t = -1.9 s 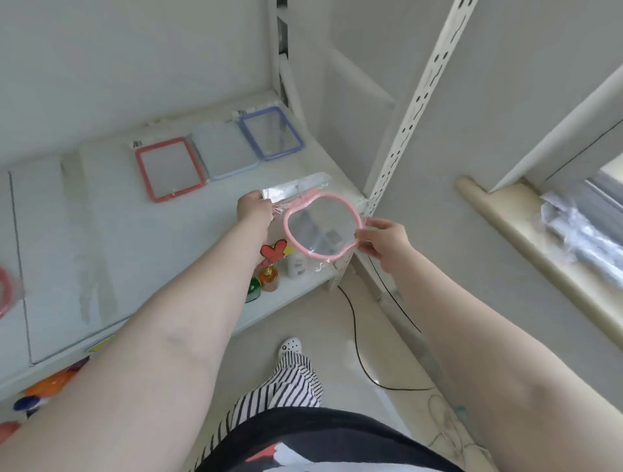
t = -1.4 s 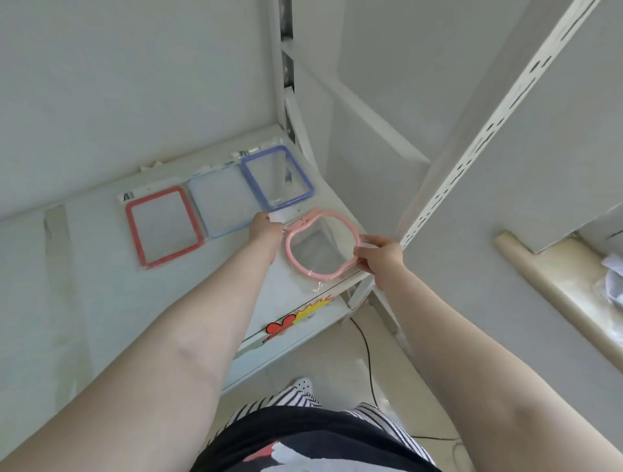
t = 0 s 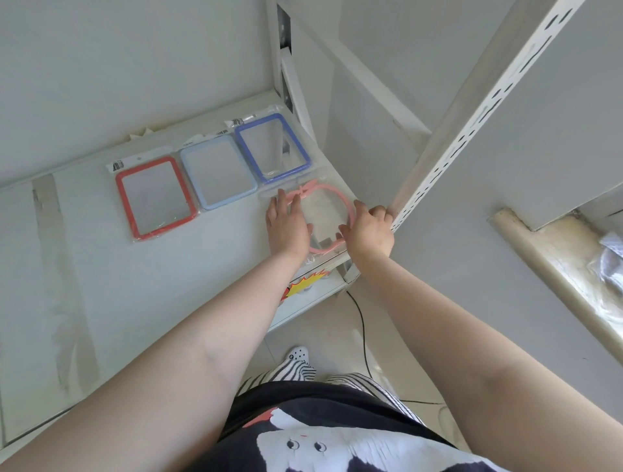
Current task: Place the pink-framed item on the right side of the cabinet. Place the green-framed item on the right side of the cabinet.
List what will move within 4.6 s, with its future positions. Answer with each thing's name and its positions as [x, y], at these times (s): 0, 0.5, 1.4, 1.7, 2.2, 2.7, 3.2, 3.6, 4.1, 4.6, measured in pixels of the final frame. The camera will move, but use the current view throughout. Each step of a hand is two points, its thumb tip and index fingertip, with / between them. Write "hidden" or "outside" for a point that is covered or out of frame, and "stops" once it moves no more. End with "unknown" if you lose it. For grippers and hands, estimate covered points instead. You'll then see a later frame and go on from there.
left hand: [305, 221]/[292, 193] [283, 261]/[283, 240] outside outside outside outside outside outside outside outside
right hand: [345, 224]/[359, 203] [322, 257]/[321, 235] outside outside outside outside outside outside outside outside

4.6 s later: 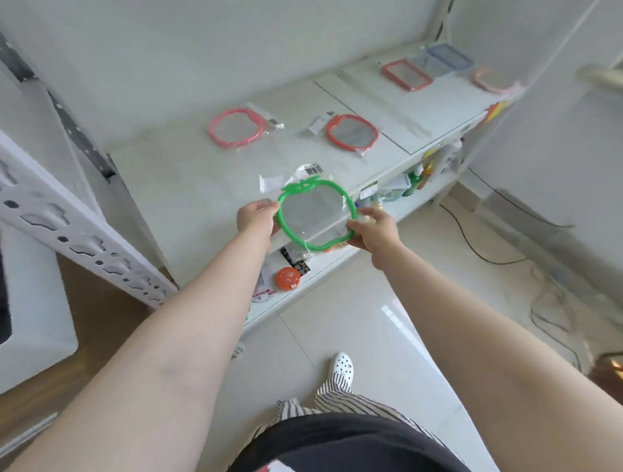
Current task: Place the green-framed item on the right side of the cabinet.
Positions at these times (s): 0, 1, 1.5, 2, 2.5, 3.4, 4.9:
green apple-shaped mirror: [316, 214] [524, 230] [526, 174] [509, 125] [490, 95] [476, 90] [470, 93]
left hand: [280, 207]/[277, 204] [497, 215]/[495, 210] [504, 162]/[500, 158] [489, 115]/[485, 113] [473, 89]/[465, 91] [482, 91]/[466, 68] [488, 85]/[478, 75]
right hand: [348, 226]/[354, 212] [570, 246]/[565, 239] [564, 184]/[561, 179] [542, 126]/[539, 124] [520, 91]/[516, 89] [500, 82]/[496, 82] [502, 84]/[496, 77]

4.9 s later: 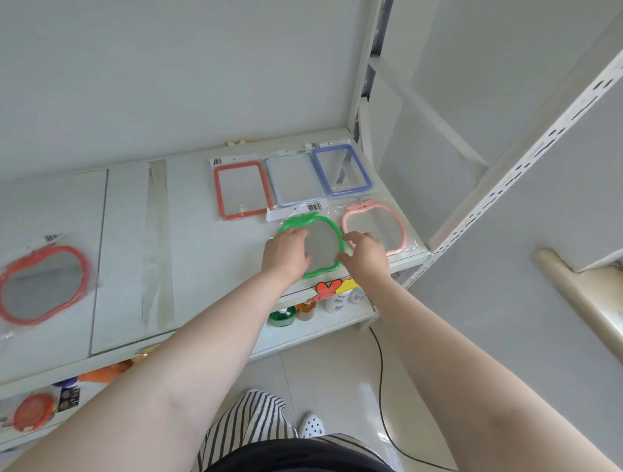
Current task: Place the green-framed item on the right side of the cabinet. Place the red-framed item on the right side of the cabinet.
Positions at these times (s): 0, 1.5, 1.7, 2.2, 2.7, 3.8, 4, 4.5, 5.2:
red apple-shaped mirror: [43, 284] [43, 284] [43, 284] [43, 284] [43, 284] [43, 284] [44, 282] outside outside
left hand: [306, 251]/[306, 228] outside outside outside outside outside outside outside outside
right hand: [340, 253]/[344, 235] outside outside outside outside [42, 306]/[79, 280] [43, 306]/[78, 282] outside outside

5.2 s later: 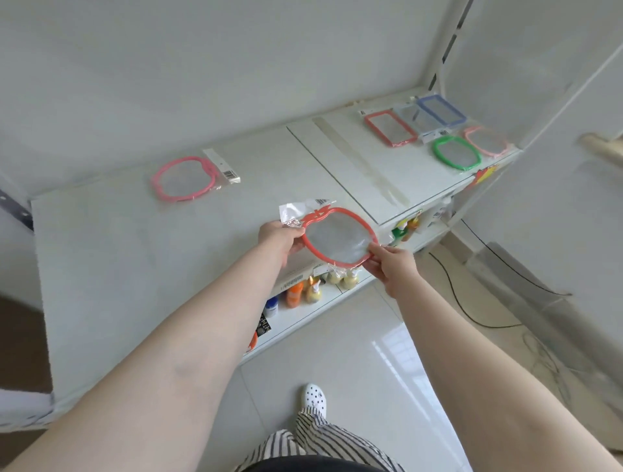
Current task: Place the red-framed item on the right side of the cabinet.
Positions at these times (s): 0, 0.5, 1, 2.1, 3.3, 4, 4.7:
red apple-shaped mirror: [339, 236] [419, 256] [492, 250] [440, 168] [427, 170] stops
left hand: [305, 234]/[303, 226] [384, 247]/[383, 242] [455, 244]/[457, 239] [416, 168]/[416, 162] [442, 174]/[431, 151] [443, 175]/[430, 151] [430, 165]/[423, 159]
right hand: [370, 247]/[368, 250] [456, 270]/[451, 277] [528, 267]/[530, 270] [469, 177]/[471, 174] [469, 155]/[471, 155] [459, 164]/[466, 160] [449, 161]/[445, 152]

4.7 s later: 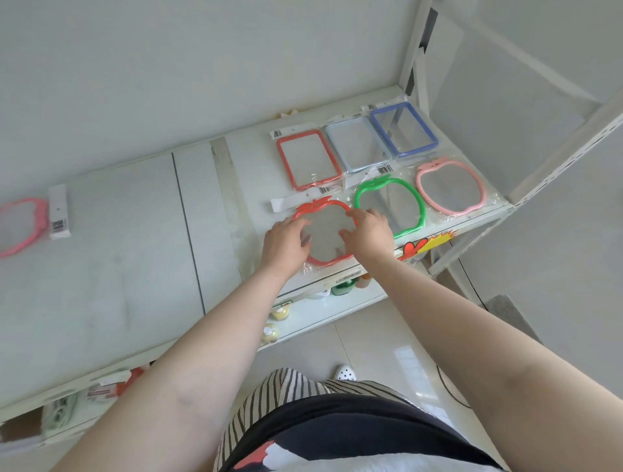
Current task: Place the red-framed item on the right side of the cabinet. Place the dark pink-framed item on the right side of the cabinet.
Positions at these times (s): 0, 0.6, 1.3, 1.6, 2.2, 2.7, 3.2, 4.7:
dark pink apple-shaped mirror: [18, 226] [18, 226] [18, 226] [18, 226] [18, 226] [18, 226] [18, 226] outside
left hand: [309, 235]/[308, 221] [209, 342]/[218, 317] outside outside outside outside outside outside
right hand: [344, 229]/[348, 212] [257, 337]/[262, 311] outside/[219, 453] outside outside outside outside outside

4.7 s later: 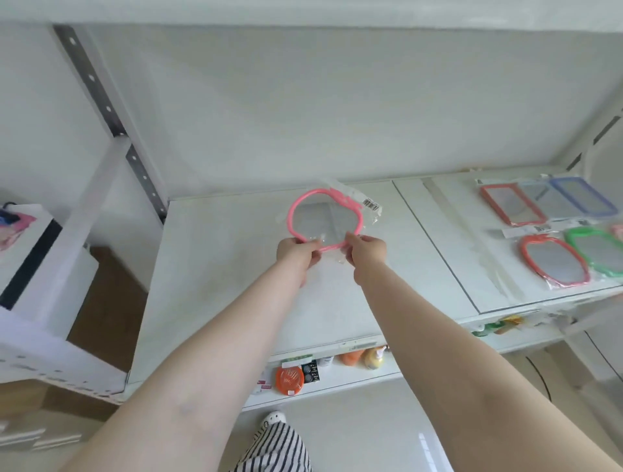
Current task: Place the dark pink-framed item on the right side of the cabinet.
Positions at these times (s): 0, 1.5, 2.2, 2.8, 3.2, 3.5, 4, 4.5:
dark pink apple-shaped mirror: [324, 220] [549, 457] [596, 410] [548, 307] [524, 273] [510, 269] [509, 269] [502, 271]
left hand: [322, 240]/[314, 244] [499, 419]/[507, 412] [551, 385]/[552, 384] [508, 293]/[512, 288] [491, 264]/[496, 258] [482, 258]/[475, 251] [490, 255]/[471, 232] [517, 282]/[495, 247]
right hand: [348, 242]/[348, 248] outside outside [589, 335]/[586, 334] [562, 296]/[564, 291] [544, 287]/[552, 289] [536, 287]/[538, 289] [574, 271]/[579, 267]

